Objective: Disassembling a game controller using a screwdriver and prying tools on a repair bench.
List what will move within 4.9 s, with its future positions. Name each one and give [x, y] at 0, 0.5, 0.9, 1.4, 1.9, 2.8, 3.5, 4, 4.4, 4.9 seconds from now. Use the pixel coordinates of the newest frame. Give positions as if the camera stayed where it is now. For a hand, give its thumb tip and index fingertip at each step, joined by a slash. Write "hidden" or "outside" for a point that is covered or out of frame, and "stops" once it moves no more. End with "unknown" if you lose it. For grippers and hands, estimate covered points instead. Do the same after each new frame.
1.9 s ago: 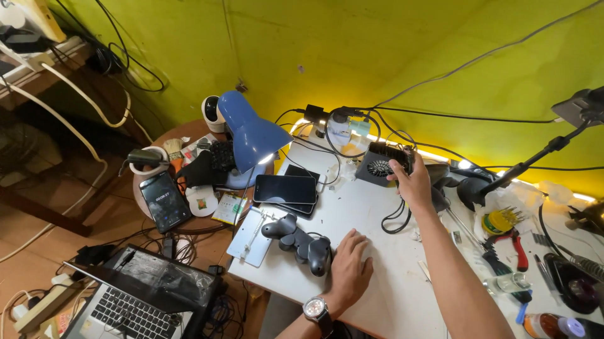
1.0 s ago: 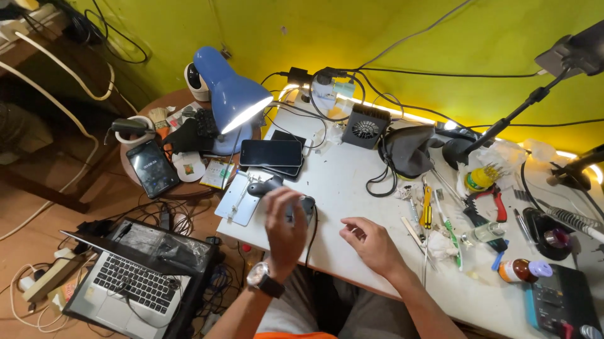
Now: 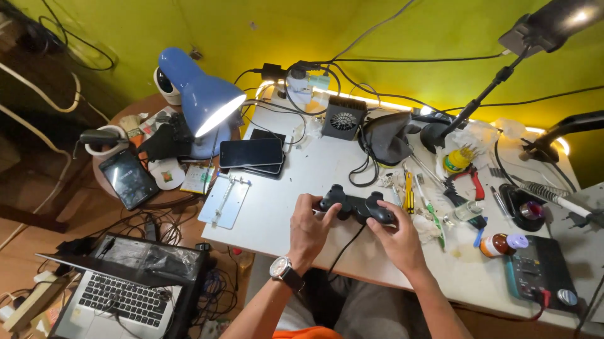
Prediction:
yellow and black screwdriver: [410, 202] [410, 202] [409, 207] [422, 196] hidden hidden [420, 182] [427, 191] [432, 189] [432, 189]
left hand: [338, 206]/[320, 199] [332, 218]/[320, 196] [345, 222]/[333, 200] [348, 221]/[336, 198] stops
right hand: [368, 219]/[379, 201] [391, 227]/[391, 206] [404, 213]/[410, 199] [424, 211]/[423, 198] [389, 193]/[390, 175] [395, 190]/[394, 187] [406, 203]/[402, 204] [417, 204]/[410, 200] [407, 211]/[400, 207] [418, 233]/[418, 205]

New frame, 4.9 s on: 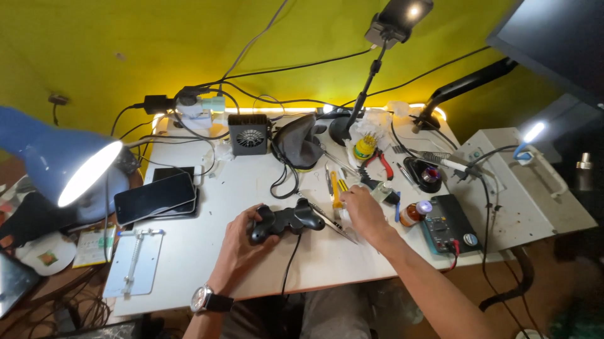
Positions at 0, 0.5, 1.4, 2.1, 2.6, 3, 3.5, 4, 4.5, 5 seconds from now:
silver precision screwdriver: hidden hidden hidden hidden hidden hidden [326, 178] [300, 197] [303, 203] [297, 199]
left hand: [277, 239]/[260, 219] [278, 238]/[262, 219] [274, 238]/[259, 220] [278, 236]/[261, 212] [277, 240]/[261, 219] [277, 240]/[260, 214] [278, 241]/[260, 210] [282, 243]/[259, 202] stops
right hand: [348, 225]/[341, 199] [349, 212]/[342, 196] [330, 143]/[333, 130] [313, 173]/[312, 166] [323, 210]/[324, 200] [324, 209]/[323, 198] [324, 192]/[326, 184] [300, 203]/[317, 172] [300, 213]/[315, 187] [295, 209]/[307, 185]

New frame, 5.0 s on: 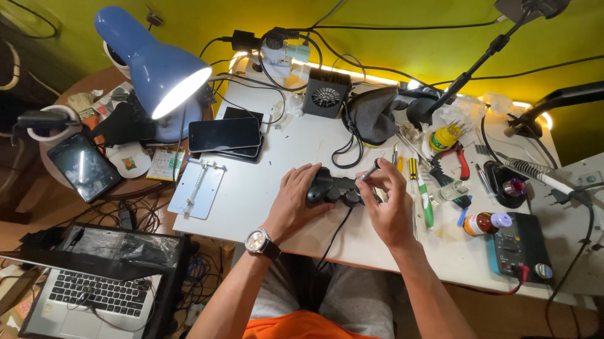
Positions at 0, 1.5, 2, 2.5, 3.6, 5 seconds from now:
right hand: [362, 184]/[385, 161] [358, 186]/[369, 163] [358, 184]/[369, 161] [352, 188]/[359, 164] [360, 176]/[378, 153] [365, 179]/[382, 152]

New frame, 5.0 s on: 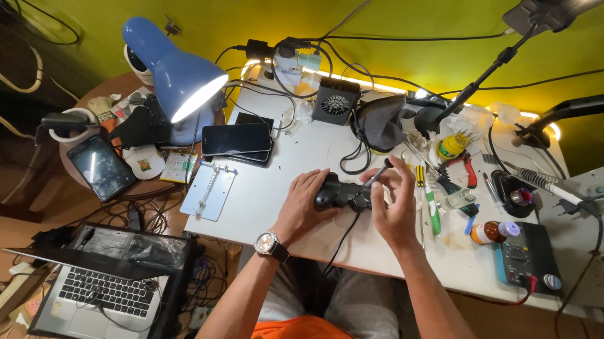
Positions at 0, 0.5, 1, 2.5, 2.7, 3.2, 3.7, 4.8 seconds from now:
left hand: [339, 215]/[329, 169] [341, 215]/[329, 169] [314, 175]/[316, 164] [321, 177]/[323, 168] [316, 177]/[320, 167] [344, 210]/[332, 172] [342, 207]/[340, 181] [351, 207]/[348, 196]

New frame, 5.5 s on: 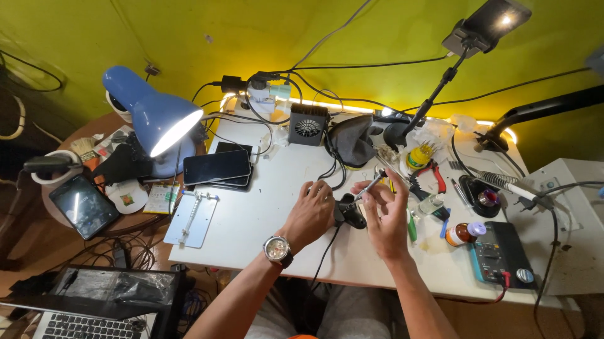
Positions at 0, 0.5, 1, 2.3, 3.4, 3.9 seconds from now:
black game controller: [345, 211] [330, 210] [319, 210] [326, 211] [314, 209] [312, 210]
silver precision screwdriver: [370, 186] [386, 191] [328, 189] [306, 201] [316, 190] [312, 195]
left hand: [329, 213]/[328, 209] [329, 229]/[304, 187] [322, 223]/[305, 189] [319, 227]/[309, 193] [313, 222]/[310, 202] [313, 221]/[309, 201]
right hand: [366, 196]/[388, 170] [383, 194]/[423, 173] [326, 198]/[347, 167] [301, 212]/[302, 187] [311, 197]/[323, 170] [313, 203]/[319, 175]

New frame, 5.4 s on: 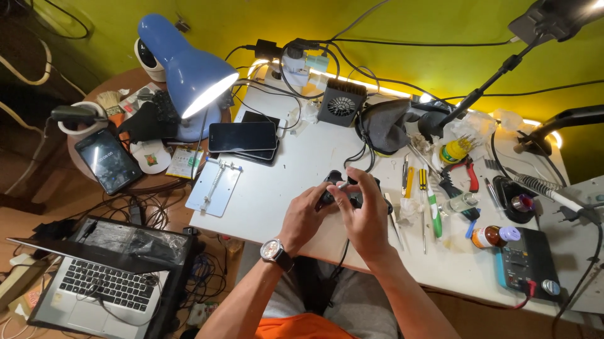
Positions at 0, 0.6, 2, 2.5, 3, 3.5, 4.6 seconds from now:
black game controller: [345, 193] [339, 192] [347, 192] [360, 194] [349, 192] [352, 194] [343, 195]
silver precision screwdriver: [343, 184] [348, 181] [335, 179] [341, 178] [357, 174] [388, 166] [355, 164]
right hand: [333, 190]/[349, 170] [343, 190]/[352, 162] [330, 190]/[339, 161] [336, 186]/[334, 157] [356, 184]/[365, 150] [385, 175]/[411, 145] [350, 169]/[361, 145]

